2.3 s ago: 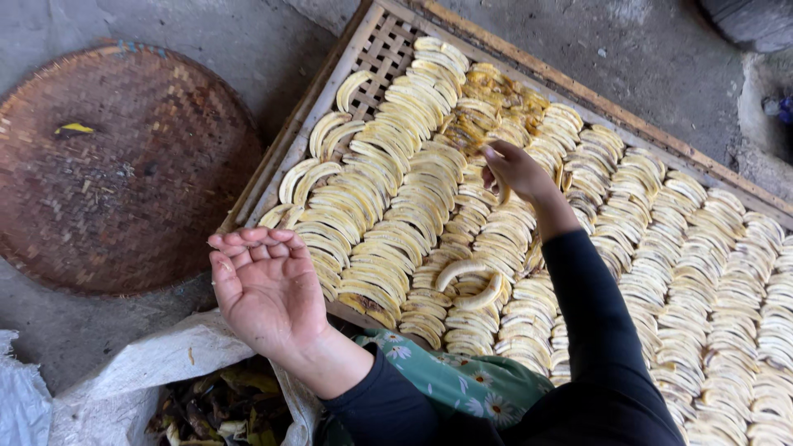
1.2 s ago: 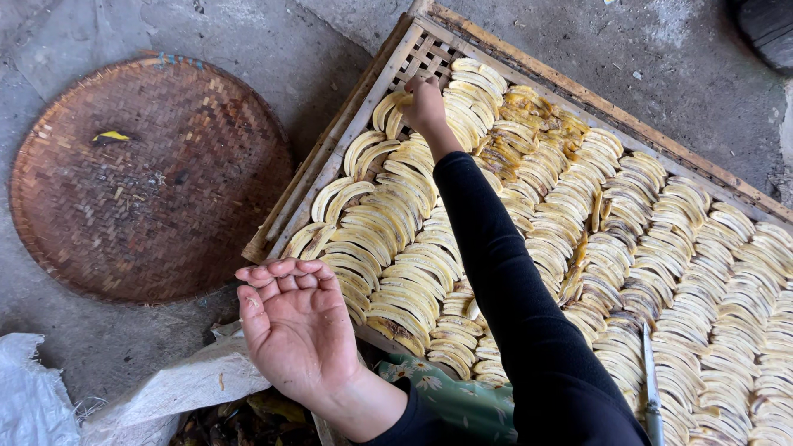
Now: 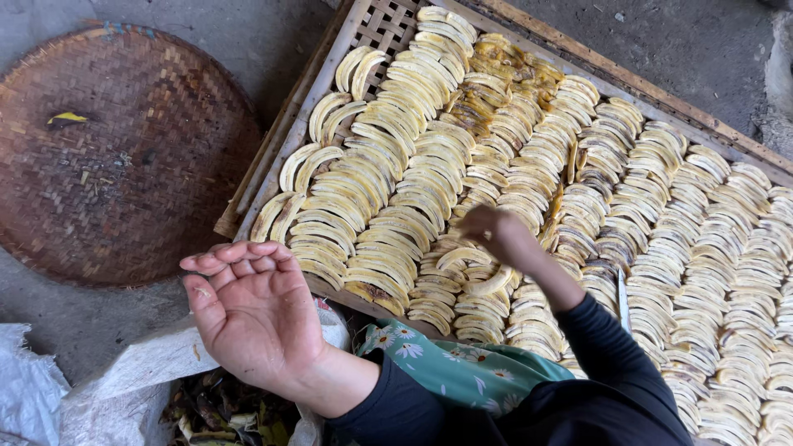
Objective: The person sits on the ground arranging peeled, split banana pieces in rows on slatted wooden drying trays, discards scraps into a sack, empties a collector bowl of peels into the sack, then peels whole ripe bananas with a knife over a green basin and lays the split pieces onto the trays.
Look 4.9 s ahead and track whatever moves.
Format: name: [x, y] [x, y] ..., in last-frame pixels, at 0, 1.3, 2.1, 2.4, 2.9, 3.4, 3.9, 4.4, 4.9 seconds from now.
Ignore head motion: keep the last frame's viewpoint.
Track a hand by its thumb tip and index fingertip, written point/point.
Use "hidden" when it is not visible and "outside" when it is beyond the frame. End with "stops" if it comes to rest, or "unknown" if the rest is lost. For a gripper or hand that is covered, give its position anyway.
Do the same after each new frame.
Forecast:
peeled banana slice: [460, 256] [393, 71] [377, 68] stops
peeled banana slice: hidden hidden hidden [450, 151] [304, 162] [280, 174] [289, 164] [308, 164] hidden
left hand: [189, 284]/[196, 270] [177, 298]/[189, 290] [237, 257]/[227, 229] [457, 163]/[443, 134] [309, 168]/[304, 153] [278, 186]/[267, 162] [299, 172]/[245, 163] [290, 173]/[247, 163] [291, 176]/[251, 165]
right hand: [466, 240]/[460, 232] [397, 80]/[402, 52] [466, 250]/[462, 241] [454, 163]/[448, 152] [336, 100]/[324, 91] [328, 120]/[323, 105] [299, 149]/[297, 145] [303, 162]/[303, 150] [299, 177]/[297, 171]

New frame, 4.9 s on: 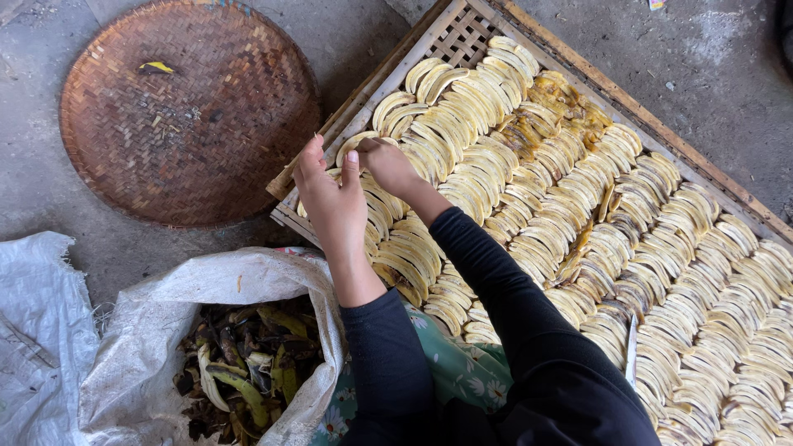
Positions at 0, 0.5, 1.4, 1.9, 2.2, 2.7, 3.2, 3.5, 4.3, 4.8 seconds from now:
peeled banana slice: [510, 297] [510, 297] [510, 297] [511, 259] [534, 161] [519, 129] [463, 11] [459, 14] [455, 29] [465, 37]
left hand: [352, 154]/[319, 137] [356, 151]/[326, 136] [408, 150]/[385, 130] [462, 150]/[442, 126] [543, 148]/[543, 152] [515, 92]/[512, 93] outside [438, 8]/[429, 18] [435, 12]/outside [450, 19]/[456, 18]
right hand: [351, 162]/[350, 157] [342, 162]/[346, 157] [516, 271]/[512, 248] [512, 268]/[511, 254] [523, 173]/[527, 153] [521, 152]/[529, 134] [548, 237]/[546, 228] [543, 251]/[540, 244] [540, 258]/[535, 251] [541, 261]/[537, 254]

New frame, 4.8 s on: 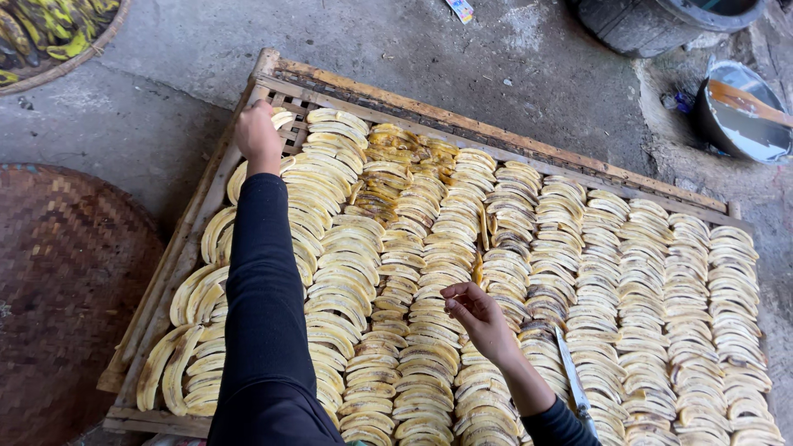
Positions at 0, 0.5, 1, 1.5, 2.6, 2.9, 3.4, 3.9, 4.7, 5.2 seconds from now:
peeled banana slice: [280, 119] [260, 130] hidden hidden [266, 159] hidden hidden hidden hidden hidden
left hand: [262, 104]/[269, 100] [296, 104]/[300, 84] [577, 238]/[603, 223] outside unknown
right hand: [450, 303]/[444, 296] [592, 379]/[592, 366] outside outside outside outside outside outside outside outside

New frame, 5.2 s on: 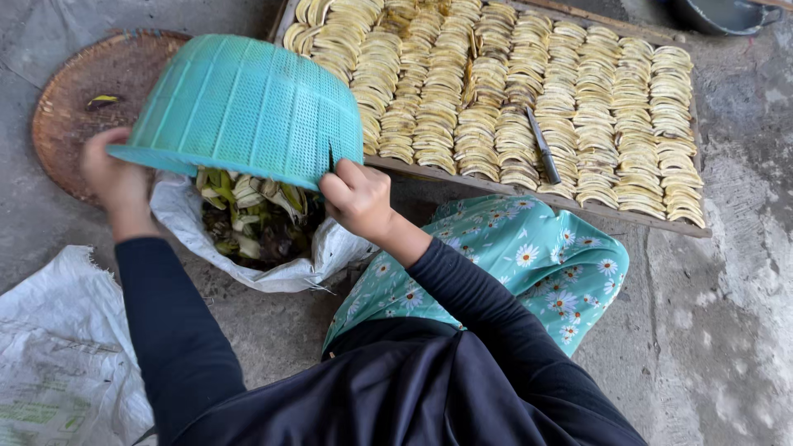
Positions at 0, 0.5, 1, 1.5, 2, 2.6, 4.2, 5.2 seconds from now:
teal plastic basket: [242, 114] [218, 120] [193, 162] [187, 94] [567, 59] outside outside outside
white woven sack of peels: [260, 225] [261, 237] [281, 264] [263, 227] [270, 259] stops
left hand: [136, 131]/[127, 125] [231, 254]/[231, 250] [198, 250]/[191, 254] [221, 239]/[187, 255] [394, 189]/[317, 168] [656, 320]/[652, 276] [597, 290]/[591, 281] [698, 147]/[729, 161]
right hand: [331, 187]/[334, 190] [306, 185]/[310, 189] [302, 225]/[310, 226] [345, 163]/[359, 172] [652, 155]/[673, 144] [770, 397]/[788, 417] outside outside

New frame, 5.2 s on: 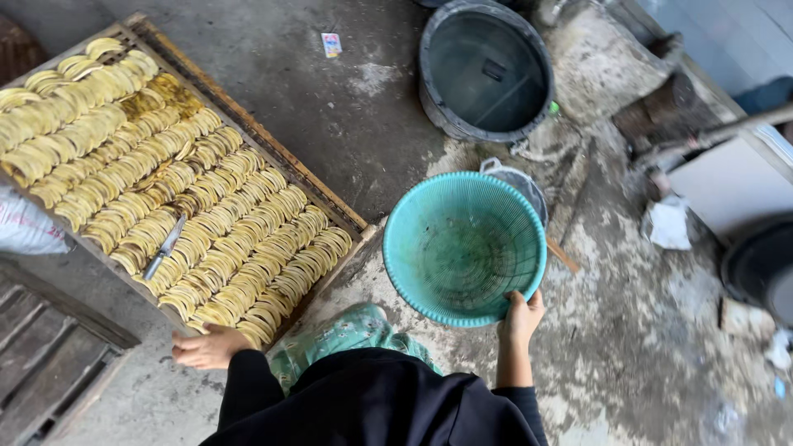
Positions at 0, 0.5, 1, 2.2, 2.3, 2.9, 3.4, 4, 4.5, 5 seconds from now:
teal plastic basket: [465, 249] [471, 126] [448, 40] outside outside outside outside outside stops
right hand: [512, 292]/[518, 282] [519, 159]/[521, 151] [493, 71]/[496, 62] outside outside outside outside outside outside outside

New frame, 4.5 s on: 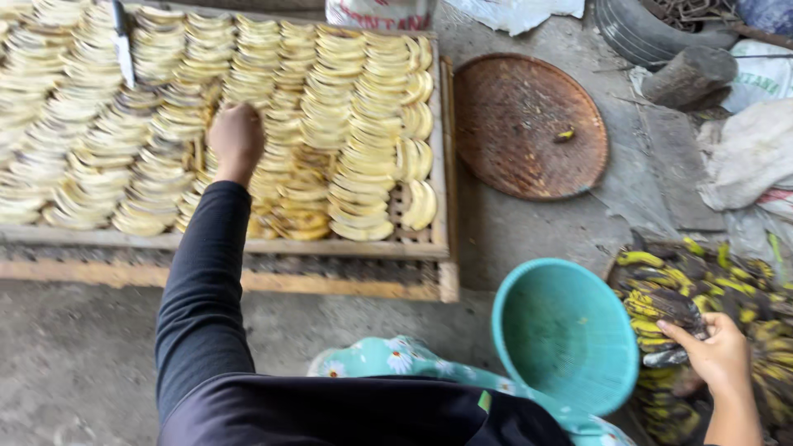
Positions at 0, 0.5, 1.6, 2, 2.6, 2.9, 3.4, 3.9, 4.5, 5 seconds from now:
knife: [123, 43] [123, 43] hidden hidden [572, 181] [598, 246] [678, 303] [657, 333] [672, 351] [662, 328]
empty round woven tray: [529, 126] [529, 126] [529, 126] [529, 126] [529, 126] [529, 126] [521, 146] [514, 169] stops
small single unpeeled banana: [565, 136] [565, 136] [565, 136] [565, 136] [565, 136] [565, 136] [565, 136] [565, 136] [569, 191] [565, 211]
bunch of blackened yellow bananas: [663, 325] [613, 296] [672, 305] [548, 225] [507, 270] [507, 270] [507, 270] hidden hidden hidden
left hand: [259, 111]/[257, 116] [141, 85]/[134, 88] unknown
right hand: [663, 321]/[687, 318] [600, 290]/[613, 297] [649, 287]/[690, 296] [546, 221]/[569, 212] [616, 226]/[626, 200] [621, 267]/[625, 262] [651, 323]/[658, 327] [637, 345]/[636, 347] [646, 362]/[646, 366] [657, 347]/[645, 334]

